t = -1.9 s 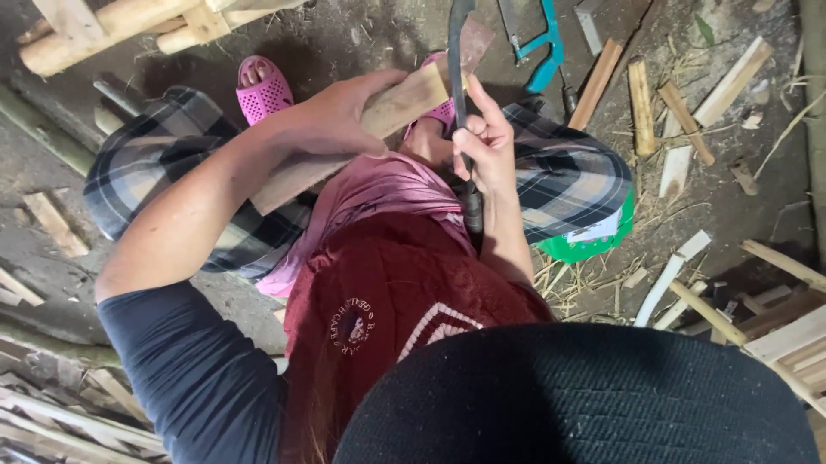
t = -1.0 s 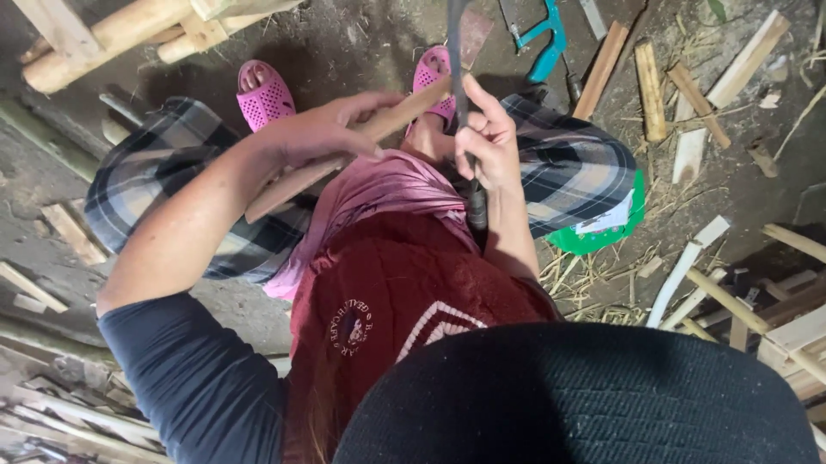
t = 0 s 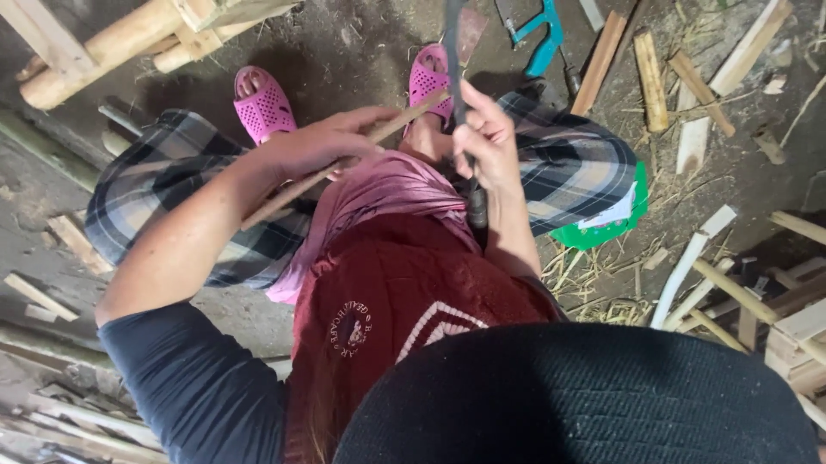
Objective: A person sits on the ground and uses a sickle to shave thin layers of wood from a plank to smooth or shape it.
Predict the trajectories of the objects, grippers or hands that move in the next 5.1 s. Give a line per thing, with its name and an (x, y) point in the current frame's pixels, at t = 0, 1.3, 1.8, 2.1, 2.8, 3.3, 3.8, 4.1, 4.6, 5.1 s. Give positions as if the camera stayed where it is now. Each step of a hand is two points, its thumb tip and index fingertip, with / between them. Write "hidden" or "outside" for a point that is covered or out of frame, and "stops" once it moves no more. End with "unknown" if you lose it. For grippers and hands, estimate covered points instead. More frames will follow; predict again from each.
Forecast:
flat pale wooden plank: (346, 157) (347, 139) (368, 123) (405, 119) (402, 96) (401, 84) (427, 67) (427, 80) (374, 36) (379, 43)
dark curved sickle: (461, 108) (449, 111) (467, 111) (484, 116) (415, 129) (407, 126) (461, 103) (466, 98) (451, 117) (449, 115)
left hand: (376, 154)/(402, 117) (372, 158)/(389, 73) (367, 137)/(396, 55) (379, 161)/(400, 125) (386, 138)/(408, 94) (383, 120)/(400, 86) (382, 116)/(380, 70) (374, 132)/(391, 102) outside/(296, 9) (381, 77)/(372, 46)
right hand: (455, 133)/(461, 81) (443, 136)/(455, 81) (466, 132)/(454, 79) (485, 125)/(484, 73) (427, 169)/(412, 98) (424, 168)/(411, 108) (459, 127)/(460, 69) (468, 128)/(472, 70) (463, 133)/(453, 116) (452, 144)/(443, 74)

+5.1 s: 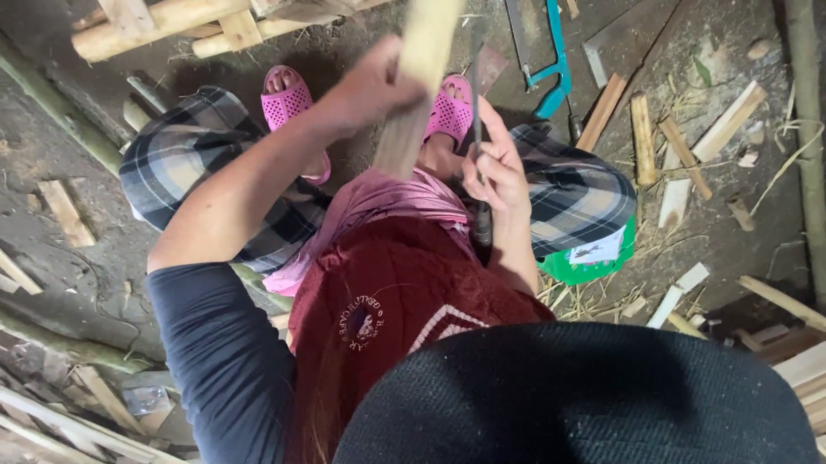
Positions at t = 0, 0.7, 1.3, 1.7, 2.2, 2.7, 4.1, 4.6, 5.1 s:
flat pale wooden plank: (423, 62) (479, 109) (439, 113) (446, 112) (447, 112) (438, 94) (472, 90) (466, 103) (467, 87)
dark curved sickle: (478, 134) (483, 132) (460, 136) (468, 136) (469, 137) (492, 126) (514, 111) (544, 109) (516, 112)
left hand: (421, 92)/(415, 64) (427, 153)/(452, 118) (394, 144)/(419, 114) (400, 144)/(419, 128) (393, 144)/(416, 128) (377, 128)/(406, 104) (413, 137)/(443, 102) (412, 148)/(435, 119) (420, 137)/(436, 102)
right hand: (479, 160)/(476, 98) (481, 158)/(494, 101) (455, 159)/(459, 140) (467, 165)/(473, 123) (470, 166)/(475, 116) (484, 161)/(498, 109) (518, 115)/(497, 122) (554, 114)/(531, 121) (518, 121)/(503, 132)

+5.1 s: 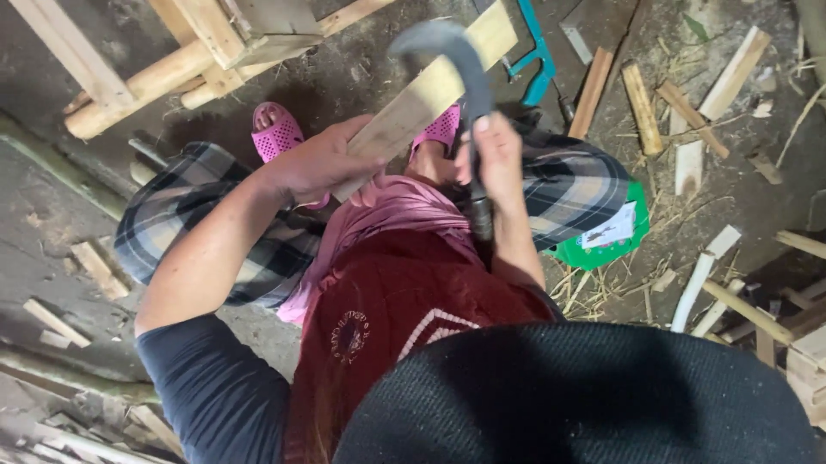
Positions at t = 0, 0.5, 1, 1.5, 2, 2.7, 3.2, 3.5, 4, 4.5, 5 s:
flat pale wooden plank: (419, 103) (420, 101) (417, 99) (422, 106) (424, 101) (418, 106) (408, 114) (408, 119) (414, 117) (412, 105) (424, 105)
dark curved sickle: (479, 113) (490, 108) (472, 116) (499, 104) (471, 114) (461, 117) (496, 102) (496, 102) (468, 115) (446, 121) (498, 109)
left hand: (383, 161)/(394, 123) (386, 161)/(392, 132) (391, 157)/(396, 128) (388, 168)/(394, 137) (391, 160)/(396, 129) (387, 164)/(395, 139) (379, 169)/(387, 140) (382, 180)/(389, 142) (374, 178)/(390, 142) (385, 173)/(392, 136) (394, 132)/(391, 107)
right hand: (483, 122)/(470, 135) (495, 116)/(480, 131) (474, 125)/(464, 138) (506, 109)/(488, 123) (474, 122)/(463, 136) (468, 127)/(455, 142) (503, 107)/(487, 120) (503, 104)/(488, 119) (470, 119)/(458, 143) (450, 129)/(441, 153) (508, 104)/(487, 127)

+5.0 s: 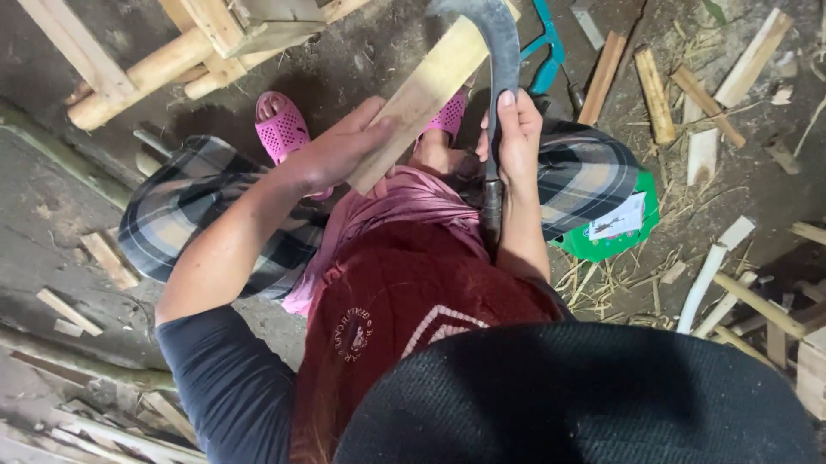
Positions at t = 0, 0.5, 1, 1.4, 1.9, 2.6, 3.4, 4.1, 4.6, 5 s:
flat pale wooden plank: (426, 93) (434, 71) (415, 40) (423, 33) (425, 53) (419, 39) (420, 53) (424, 34) (428, 94) (435, 94)
dark curved sickle: (502, 98) (460, 104) (469, 69) (479, 46) (503, 45) (498, 50) (481, 47) (408, 86) (390, 132) (384, 142)
left hand: (394, 122)/(392, 95) (378, 82)/(398, 67) (344, 53)/(381, 26) (367, 59)/(410, 25) (394, 83)/(397, 98) (364, 76)/(378, 104) (372, 86)/(392, 113) (381, 124)/(393, 96) (373, 164)/(381, 147) (379, 167)/(379, 149)
right hand: (513, 92)/(491, 116) (465, 113)/(456, 125) (474, 75)/(469, 95) (482, 54)/(475, 68) (513, 39)/(497, 58) (487, 56)/(482, 68) (483, 54)/(474, 71) (431, 130)/(414, 91) (406, 177)/(407, 103) (400, 179)/(387, 157)

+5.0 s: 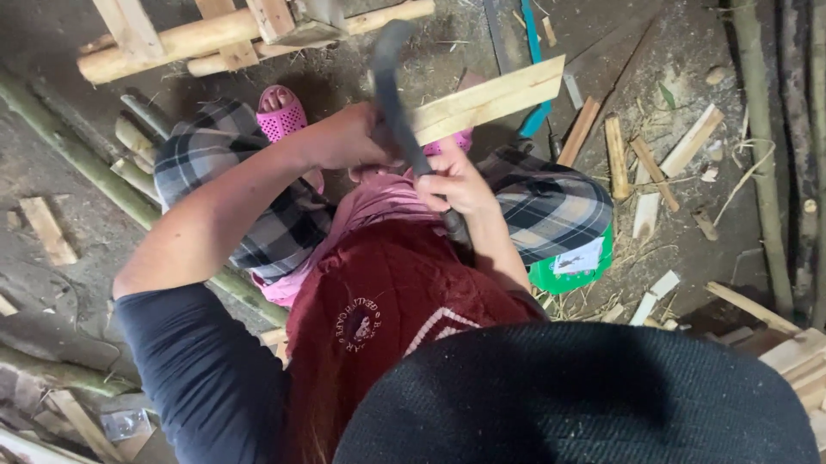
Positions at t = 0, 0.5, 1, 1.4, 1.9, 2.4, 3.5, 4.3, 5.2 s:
flat pale wooden plank: (462, 110) (453, 105) (448, 99) (457, 92) (447, 98) (433, 97) (453, 40) (493, 70) (496, 69)
dark curved sickle: (409, 142) (447, 127) (468, 117) (409, 137) (453, 121) (430, 129) (453, 127) (434, 116) (433, 121)
left hand: (398, 165)/(398, 149) (390, 154)/(402, 121) (378, 151)/(394, 125) (381, 143)/(389, 124) (378, 148)/(391, 115) (363, 145)/(363, 134) (419, 110)/(410, 98) (440, 146)/(427, 145) (442, 150)/(422, 144)
right hand: (416, 180)/(410, 156) (451, 162)/(461, 109) (465, 146)/(477, 81) (423, 175)/(426, 114) (456, 148)/(461, 106) (433, 156)/(444, 111) (451, 117)/(465, 86) (448, 133)/(450, 127) (445, 132)/(450, 133)

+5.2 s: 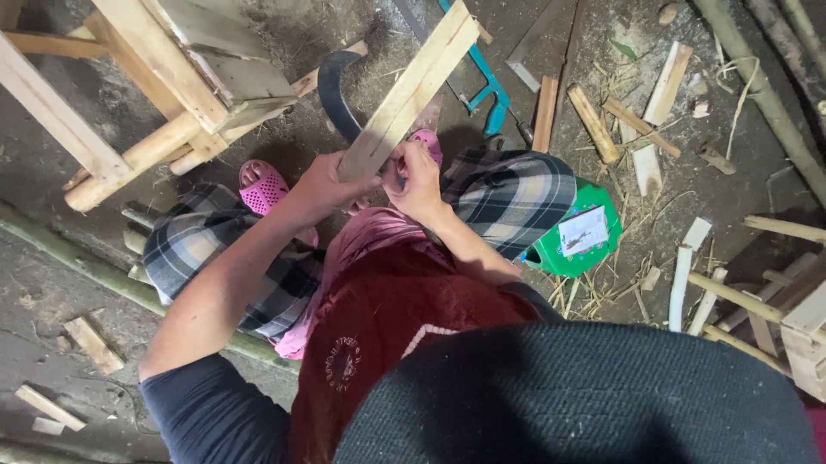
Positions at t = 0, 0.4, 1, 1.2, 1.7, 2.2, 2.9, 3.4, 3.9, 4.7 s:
flat pale wooden plank: (408, 93) (411, 88) (402, 81) (402, 90) (400, 96) (351, 69) (382, 109) (380, 118) (370, 141) (405, 128)
dark curved sickle: (374, 155) (376, 155) (376, 153) (376, 154) (373, 154) (395, 148) (360, 174) (391, 152) (434, 133) (411, 145)
left hand: (384, 180)/(369, 179) (384, 176)/(375, 171) (375, 174)/(363, 167) (381, 178)/(370, 168) (373, 184)/(363, 176) (330, 149)/(327, 124) (322, 152)/(340, 145) (335, 177)/(339, 142) (328, 195)/(333, 162) (366, 210)/(361, 157)
right hand: (390, 160)/(393, 160) (397, 155)/(398, 160) (392, 151)/(390, 159) (384, 161)/(380, 160) (381, 164)/(375, 163) (396, 164)/(394, 165) (379, 197)/(365, 146) (406, 178)/(401, 125) (440, 154)/(435, 111) (420, 158)/(418, 122)

